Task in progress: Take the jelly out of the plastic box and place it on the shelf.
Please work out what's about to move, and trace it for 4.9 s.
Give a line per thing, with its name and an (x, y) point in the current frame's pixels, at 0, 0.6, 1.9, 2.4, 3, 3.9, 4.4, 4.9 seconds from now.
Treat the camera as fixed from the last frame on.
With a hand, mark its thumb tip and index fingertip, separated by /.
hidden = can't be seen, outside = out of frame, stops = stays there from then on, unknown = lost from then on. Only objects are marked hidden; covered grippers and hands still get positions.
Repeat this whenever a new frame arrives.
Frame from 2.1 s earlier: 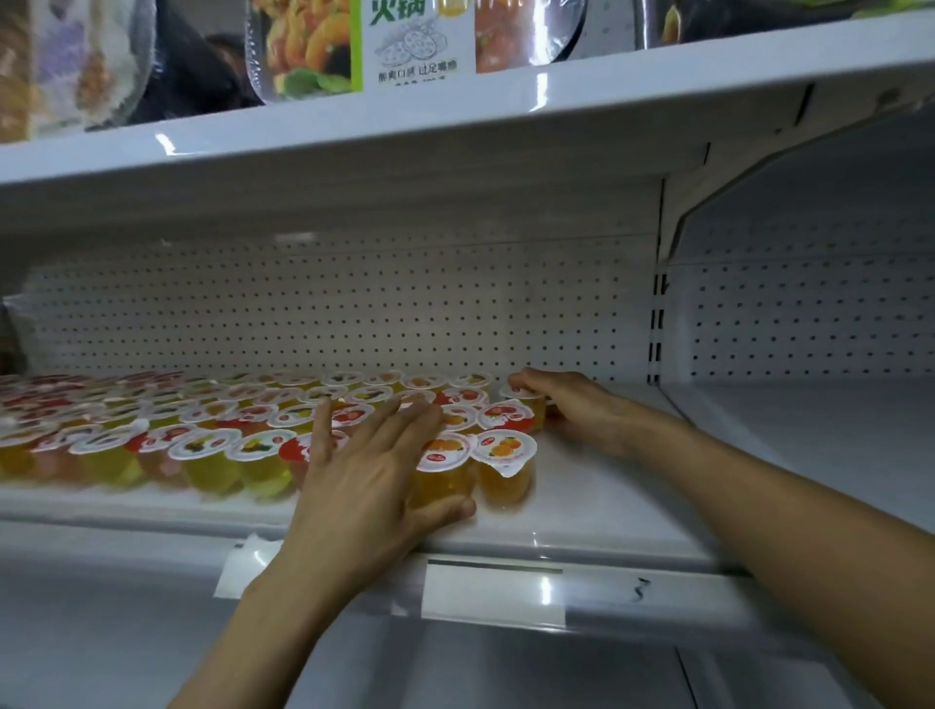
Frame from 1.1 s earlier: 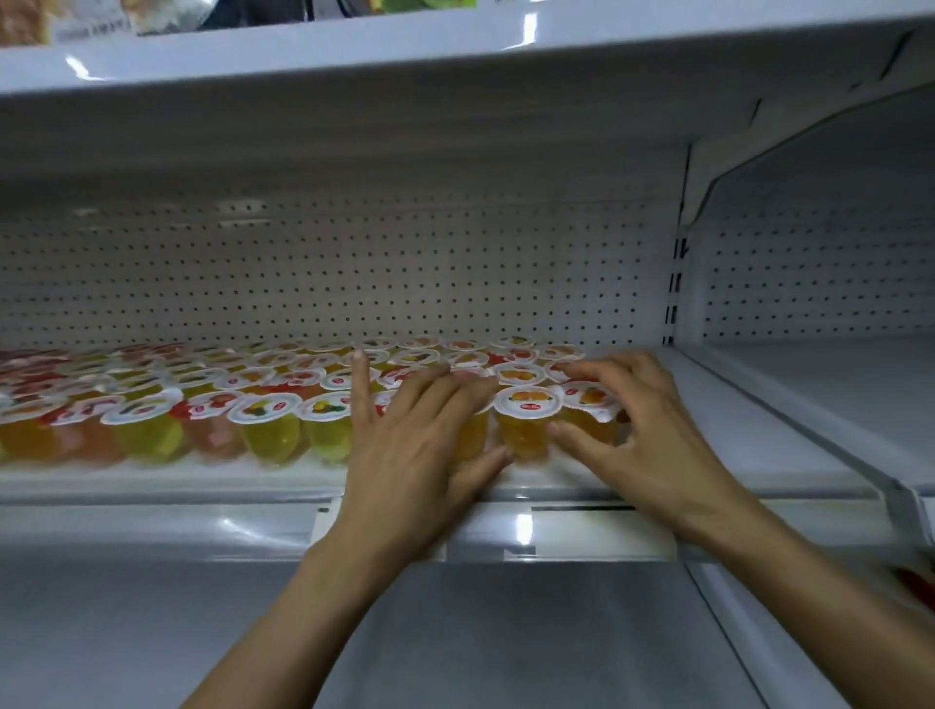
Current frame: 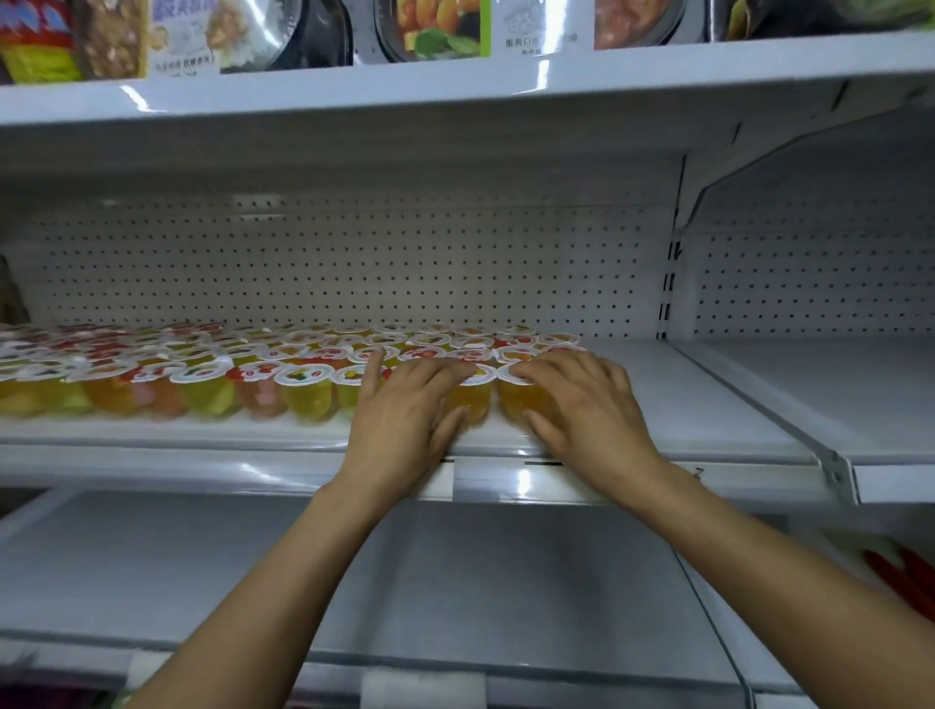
left hand: (466, 408)/(471, 369) (410, 411)/(413, 364) (222, 410)/(215, 344) (197, 408)/(193, 353) (102, 405)/(101, 364) outside outside outside
right hand: (524, 409)/(517, 372) (445, 404)/(450, 363) (281, 407)/(304, 366) (273, 411)/(272, 372) (139, 397)/(157, 364) outside/(18, 362) outside outside

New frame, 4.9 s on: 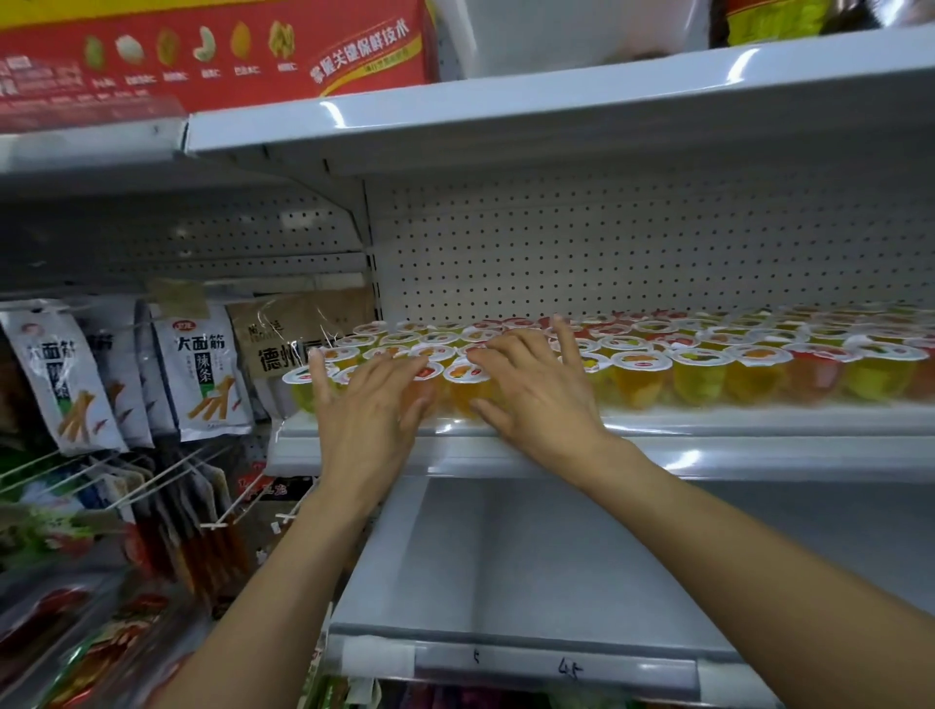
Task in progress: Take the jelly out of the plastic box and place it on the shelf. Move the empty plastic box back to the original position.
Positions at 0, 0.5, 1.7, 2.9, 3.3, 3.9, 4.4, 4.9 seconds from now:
left hand: (428, 397)/(420, 358) (350, 392)/(330, 340) (340, 460)/(314, 408) outside outside unknown
right hand: (477, 406)/(481, 359) (425, 402)/(431, 358) (426, 444)/(408, 412) outside outside outside unknown

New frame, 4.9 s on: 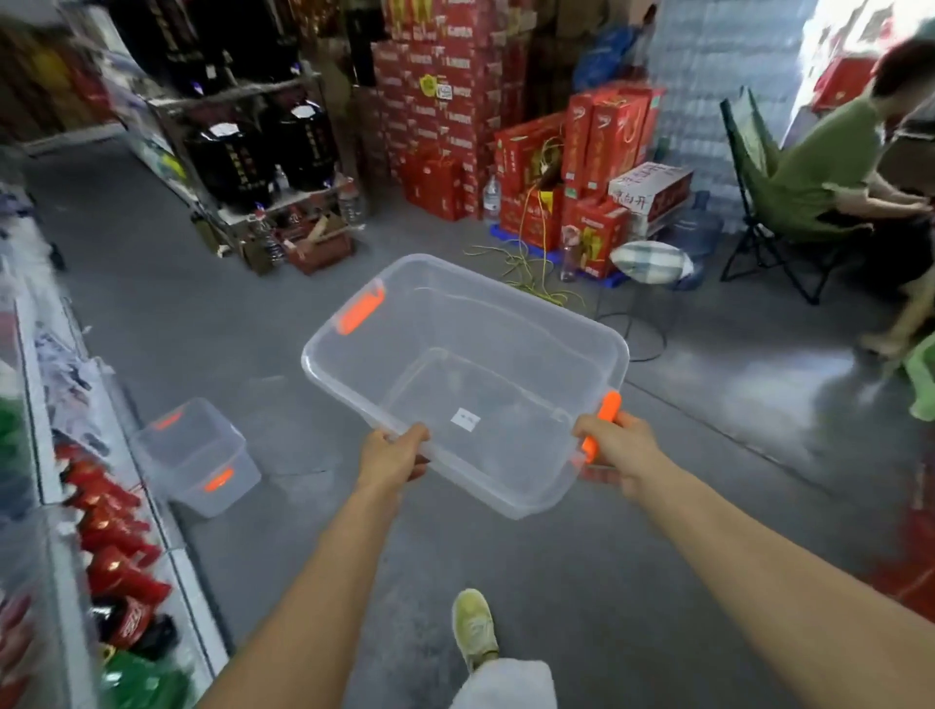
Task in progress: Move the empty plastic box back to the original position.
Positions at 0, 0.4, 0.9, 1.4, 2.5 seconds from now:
clear plastic box with orange latches: (466, 380) (397, 234) (393, 148) (401, 119) (506, 85)
left hand: (425, 430)/(419, 438) (370, 269)/(365, 273) (377, 172)/(374, 172) (386, 132)/(382, 136) (491, 96)/(488, 98)
right hand: (573, 430)/(578, 422) (467, 260)/(472, 255) (443, 162)/(446, 162) (435, 130)/(438, 134) (525, 94)/(526, 96)

